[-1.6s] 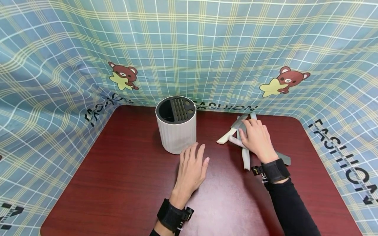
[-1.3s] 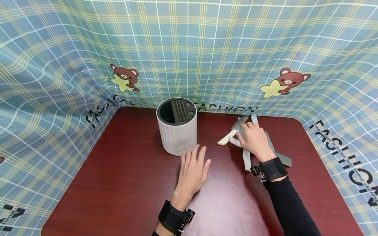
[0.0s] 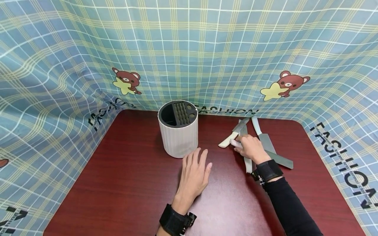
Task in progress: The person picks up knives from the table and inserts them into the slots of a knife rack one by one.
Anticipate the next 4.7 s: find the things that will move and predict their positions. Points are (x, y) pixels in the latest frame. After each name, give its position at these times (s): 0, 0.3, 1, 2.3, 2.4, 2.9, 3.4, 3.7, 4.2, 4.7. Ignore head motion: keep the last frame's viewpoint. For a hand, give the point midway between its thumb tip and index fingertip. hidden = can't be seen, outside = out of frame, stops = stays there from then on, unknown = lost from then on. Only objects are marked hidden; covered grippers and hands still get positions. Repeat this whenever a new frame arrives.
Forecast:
lavender-handled kitchen knife: (264, 153) (264, 153) (263, 151) (251, 128) (252, 126) (256, 120) (258, 116) (257, 117) (253, 126) (242, 131)
right hand: (237, 145) (237, 146) (238, 143) (249, 123) (250, 122) (255, 115) (257, 110) (255, 111) (250, 112) (240, 116)

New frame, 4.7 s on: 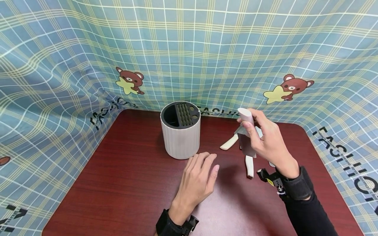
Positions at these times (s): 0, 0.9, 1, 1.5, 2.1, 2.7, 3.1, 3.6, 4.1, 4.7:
lavender-handled kitchen knife: (248, 134) (233, 142) (231, 144) (222, 153) (213, 160) (209, 164) (205, 166) (206, 166) (206, 168) (210, 171)
left hand: (217, 161) (218, 163) (218, 162) (216, 162) (214, 161) (211, 163) (208, 165) (209, 166) (209, 169) (210, 174)
right hand: (244, 118) (233, 131) (232, 133) (223, 146) (215, 156) (209, 163) (207, 165) (206, 163) (206, 163) (209, 168)

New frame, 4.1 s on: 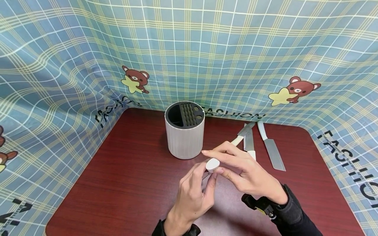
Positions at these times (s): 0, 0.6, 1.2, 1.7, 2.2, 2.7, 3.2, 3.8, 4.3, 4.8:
lavender-handled kitchen knife: (211, 168) (216, 171) (222, 178) (223, 179) (219, 177) (216, 175) (211, 167) (203, 153) (194, 144) (191, 132)
left hand: (215, 169) (215, 175) (222, 180) (224, 182) (219, 176) (216, 173) (210, 169) (204, 158) (198, 146) (197, 134)
right hand: (211, 163) (214, 169) (220, 177) (221, 177) (224, 164) (226, 162) (223, 163) (227, 160) stops

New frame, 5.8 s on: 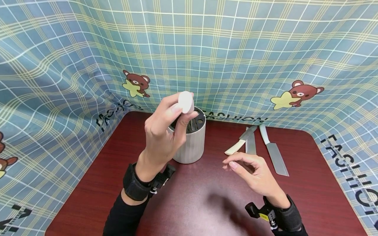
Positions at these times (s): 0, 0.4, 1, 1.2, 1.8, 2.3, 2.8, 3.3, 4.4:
lavender-handled kitchen knife: (187, 110) (190, 103) (190, 98) (190, 97) (194, 96) (194, 94) (195, 94) (195, 95) (193, 100)
left hand: (191, 109) (192, 100) (192, 93) (193, 93) (196, 92) (198, 89) (198, 88) (198, 89) (196, 93)
right hand: (229, 166) (230, 165) (231, 164) (232, 165) (233, 164) (234, 164) (235, 164) stops

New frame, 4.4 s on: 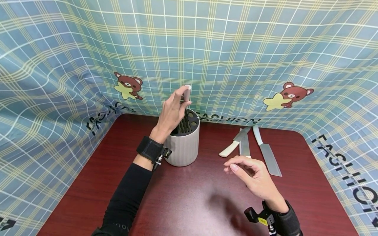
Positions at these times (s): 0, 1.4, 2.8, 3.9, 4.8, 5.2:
left hand: (190, 95) (188, 97) (186, 99) (208, 147) (213, 177) (212, 180)
right hand: (231, 168) (231, 169) (230, 167) (231, 169) (229, 172) (235, 154)

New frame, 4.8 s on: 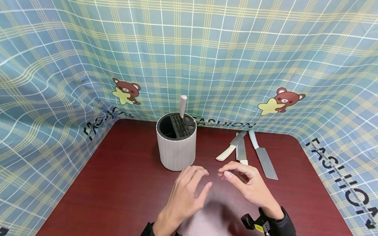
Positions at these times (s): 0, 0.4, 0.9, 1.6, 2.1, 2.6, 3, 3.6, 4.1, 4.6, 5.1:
light-blue-handled cleaver: (262, 153) (262, 153) (262, 153) (262, 153) (262, 153) (262, 153) (262, 153) (262, 153) (250, 149) (252, 151) (256, 153)
left hand: (210, 179) (209, 183) (210, 184) (206, 185) (205, 185) (205, 186) (206, 186) (205, 187) stops
right hand: (225, 174) (231, 157) (244, 132) (253, 120) (252, 124) (254, 130) (256, 138) (255, 138) (255, 140) stops

